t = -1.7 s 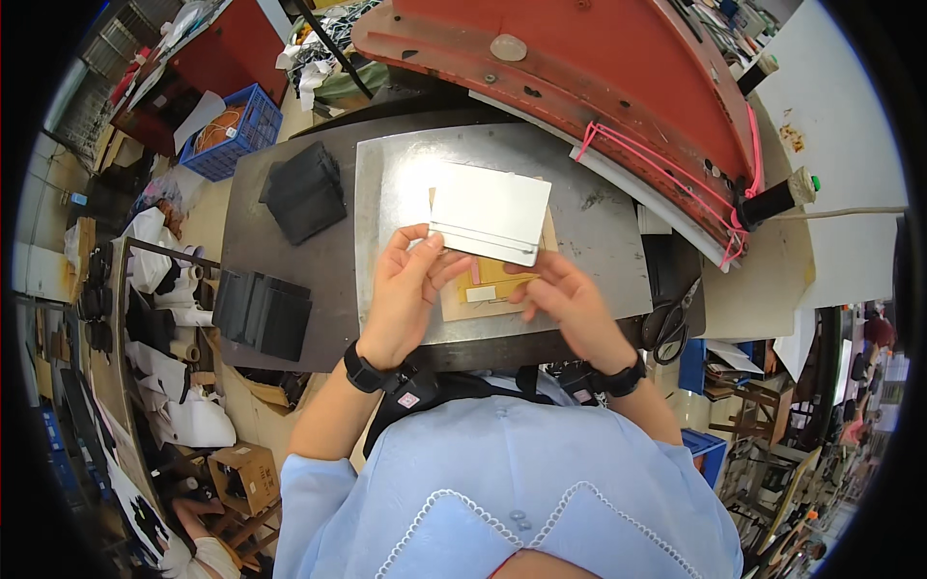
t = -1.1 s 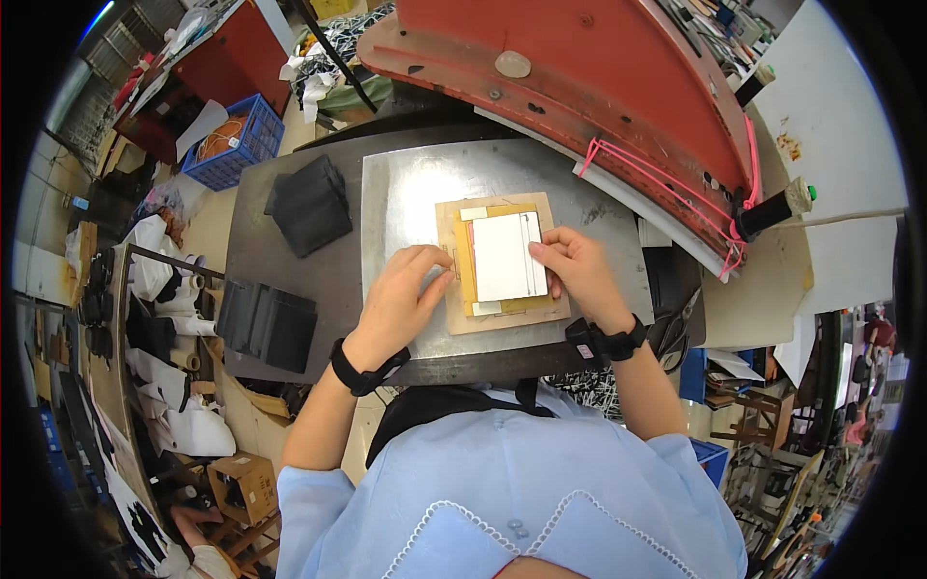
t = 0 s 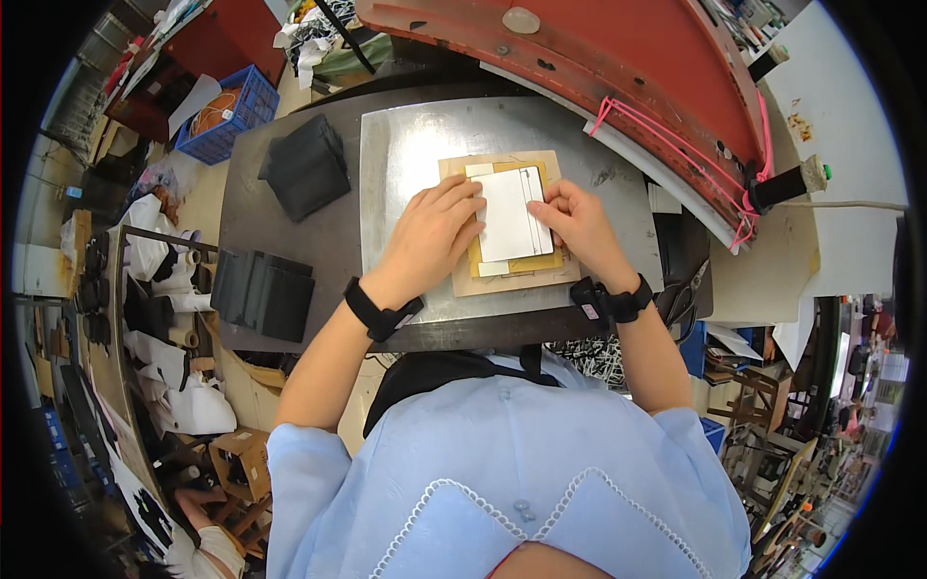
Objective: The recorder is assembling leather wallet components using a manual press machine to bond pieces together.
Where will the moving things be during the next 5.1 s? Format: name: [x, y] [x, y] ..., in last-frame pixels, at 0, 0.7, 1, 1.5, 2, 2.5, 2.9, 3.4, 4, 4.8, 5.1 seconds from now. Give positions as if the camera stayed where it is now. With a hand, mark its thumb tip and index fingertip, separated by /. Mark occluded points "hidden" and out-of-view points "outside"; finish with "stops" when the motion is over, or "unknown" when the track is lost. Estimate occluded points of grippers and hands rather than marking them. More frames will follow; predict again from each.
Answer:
red press swing arm with two handles: [623, 61] [623, 61] [623, 61] [623, 61] [623, 61] [623, 61] [623, 61] [623, 61] [630, 53] [577, 143] [556, 158]
left hand: [475, 225]/[482, 202] [490, 248]/[496, 203] [492, 252]/[494, 210] [495, 253]/[497, 212] [485, 252]/[495, 208] [484, 249]/[494, 214] [482, 247]/[488, 220] [478, 242]/[488, 218] [470, 334]/[483, 317] [585, 473]/[582, 305] [323, 390]/[389, 323]
right hand: [532, 206]/[538, 209] [542, 225]/[545, 209] [538, 224]/[542, 206] [533, 224]/[529, 185] [526, 235]/[507, 197] [522, 249]/[513, 217] [519, 242]/[512, 210] [619, 228]/[629, 190] [764, 172]/[781, 164] [835, 200]/[808, 158] [816, 211]/[787, 171]

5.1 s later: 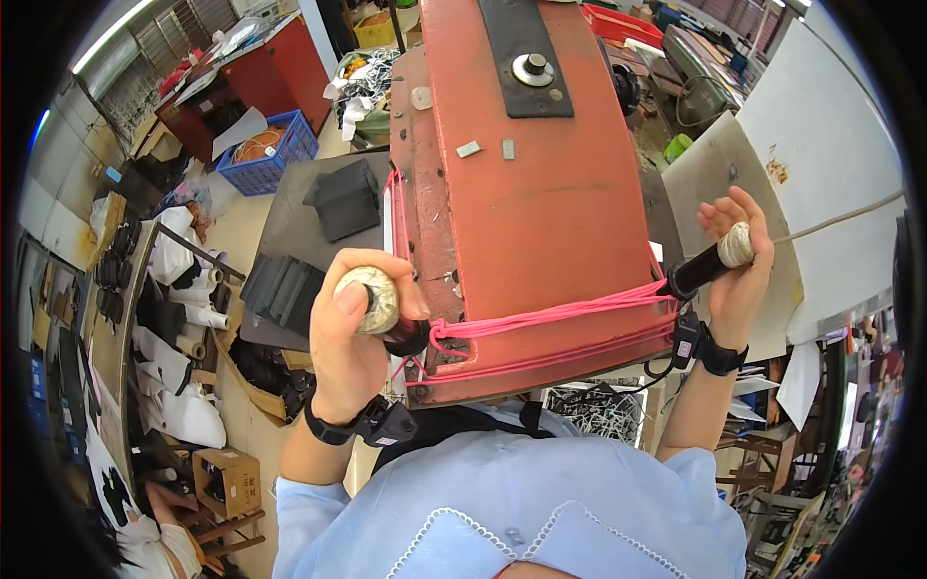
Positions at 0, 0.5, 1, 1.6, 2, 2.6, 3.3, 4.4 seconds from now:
black and white leather card holder: [509, 248] [509, 248] [509, 248] [509, 248] [508, 254] [525, 274] [471, 254] [522, 288]
red press swing arm with two handles: [533, 191] [529, 210] [551, 197] [604, 138] [615, 128] stops
thin leather trim offcut: hidden hidden hidden hidden hidden [556, 298] [537, 322] hidden
left hand: [350, 287]/[402, 269] [361, 308]/[403, 286] [489, 377]/[479, 268] [486, 262]/[475, 246] [492, 261]/[471, 242] [503, 288]/[502, 262] [439, 269]/[439, 251] [453, 296]/[470, 273]
right hand: [762, 218]/[734, 193] [743, 248]/[716, 240] [783, 215]/[744, 192] [745, 256]/[727, 225] [754, 231]/[768, 219] [557, 280]/[551, 258] [564, 299]/[551, 300] [554, 318]/[533, 297]

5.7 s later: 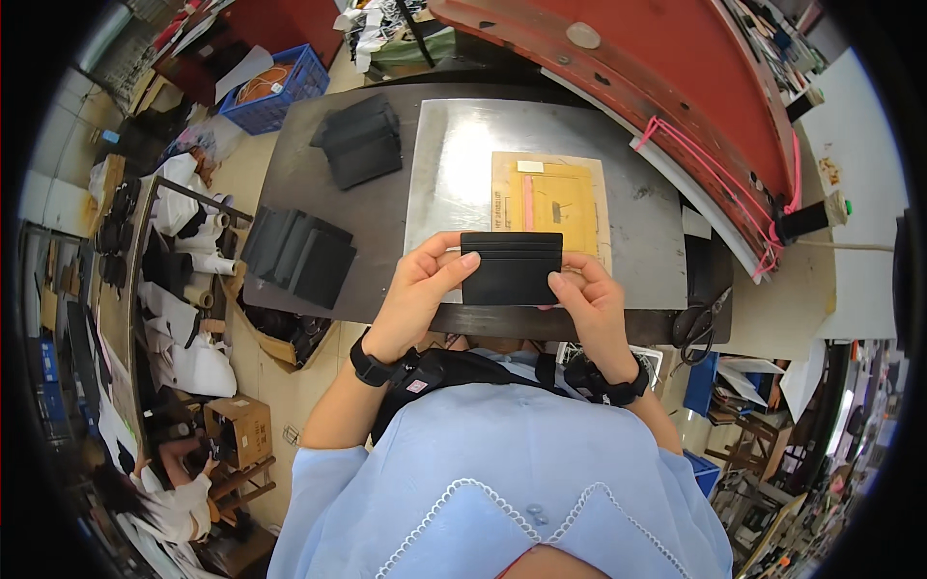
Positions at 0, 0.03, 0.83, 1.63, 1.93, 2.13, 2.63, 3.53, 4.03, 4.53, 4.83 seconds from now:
black and white leather card holder: [511, 268] [504, 267] [408, 293] [317, 260] stops
black and white leather card holder: [364, 152] [364, 152] [364, 152] [364, 152] [364, 152] [364, 152] [370, 151] [582, 227] [571, 221] [552, 218] [559, 227]
left hand: [472, 257]/[483, 241] [466, 257]/[478, 241] [391, 297]/[414, 287] [356, 295]/[359, 267] [374, 283]/[375, 259] [429, 265]/[428, 247] [376, 164]/[368, 141] [568, 274]/[575, 236] [493, 240]/[495, 223] [520, 233]/[510, 221] [521, 252]/[515, 242]
right hand: [555, 275]/[546, 258] [550, 275]/[541, 258] [457, 306]/[448, 285] [480, 289]/[471, 282] [497, 296]/[488, 288] [503, 299]/[494, 292] [546, 300]/[536, 293] [587, 266]/[596, 241] [601, 222]/[591, 217] [609, 233]/[586, 213] [586, 250]/[578, 240]

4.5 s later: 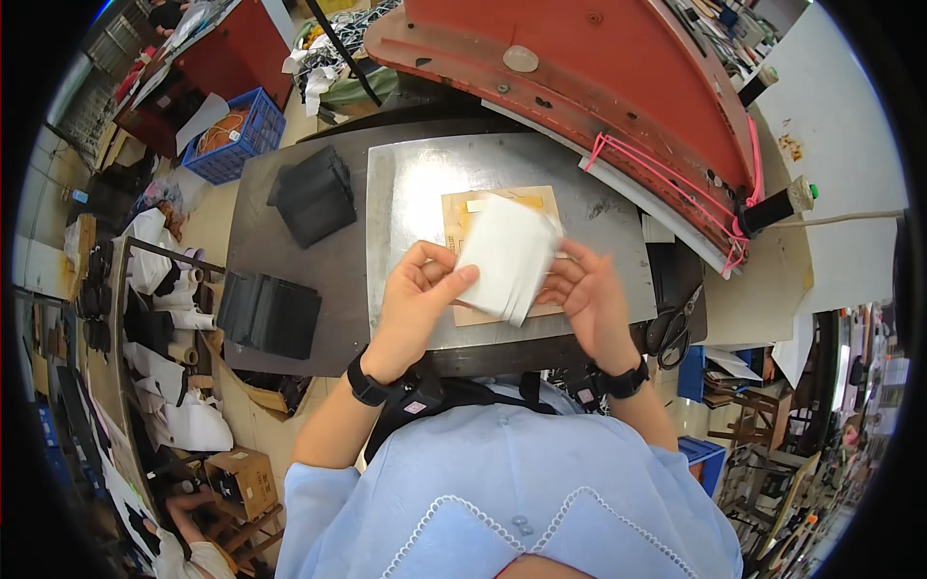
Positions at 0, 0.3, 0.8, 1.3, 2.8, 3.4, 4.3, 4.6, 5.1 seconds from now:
left hand: [477, 277]/[466, 265] [482, 294]/[474, 283] [477, 283]/[476, 256] [482, 280]/[486, 247] [491, 276]/[493, 253] [493, 273]/[498, 242] [486, 282]/[494, 234] [489, 283]/[493, 243] [487, 281]/[491, 242]
right hand: [566, 263]/[542, 245] [547, 280]/[539, 269] [539, 262]/[545, 254] [540, 257]/[543, 246] [537, 249]/[541, 239] [539, 252]/[534, 236] [533, 256]/[532, 236] [527, 261]/[530, 237] [530, 264]/[529, 242]

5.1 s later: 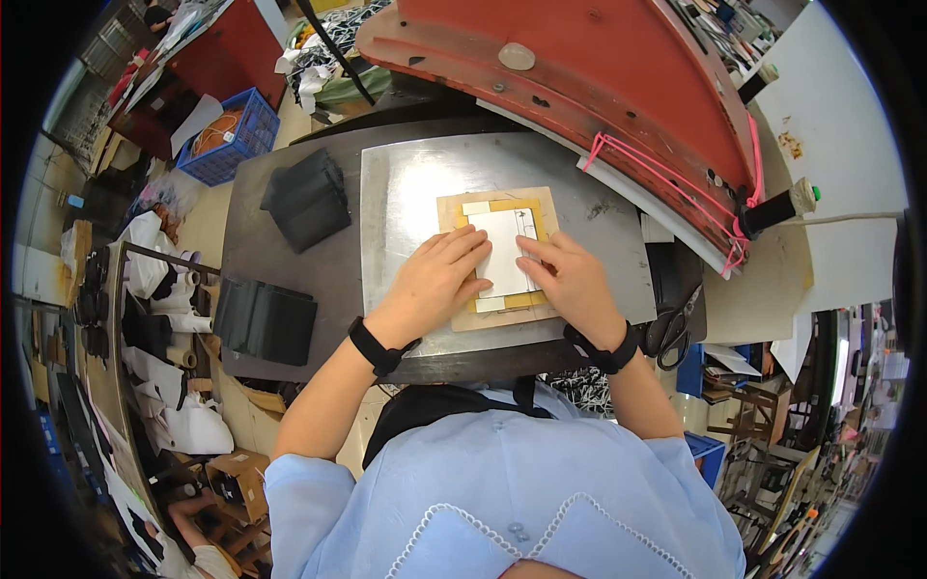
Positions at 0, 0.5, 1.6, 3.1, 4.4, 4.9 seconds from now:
black and white leather card holder: [505, 252] [503, 253] [513, 263] hidden [514, 251] [519, 234]
red press swing arm with two handles: [616, 90] [616, 90] [619, 74] [516, 203] [625, 103] [621, 90]
left hand: [484, 286]/[487, 246] [481, 283]/[484, 246] [481, 367]/[491, 336] [325, 406]/[374, 370] [516, 284]/[509, 262] [495, 267]/[489, 243]
right hand: [528, 268]/[527, 246] [519, 274]/[510, 240] [762, 198]/[775, 184] [769, 260]/[739, 247] [791, 243]/[799, 221] [539, 254]/[533, 231]

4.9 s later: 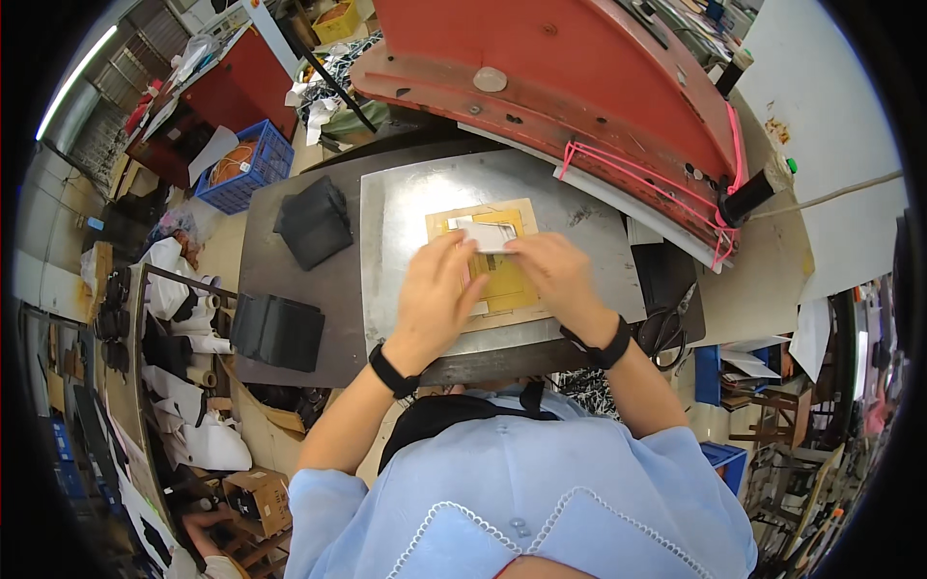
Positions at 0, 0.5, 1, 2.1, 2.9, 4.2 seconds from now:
black and white leather card holder: [488, 237] [505, 301] [494, 329] [476, 330] [419, 334] [314, 315]
thin leather trim offcut: hidden [546, 263] [517, 310] hidden hidden hidden
left hand: [477, 272]/[469, 250] [482, 319]/[474, 269] [463, 323]/[466, 297] [450, 325]/[447, 289] [403, 332]/[404, 307] [303, 339]/[286, 318]
right hand: [519, 259]/[512, 238] [566, 265]/[538, 279] [560, 295]/[542, 299] [526, 315]/[524, 303] [462, 306]/[456, 304] [523, 291]/[519, 274]

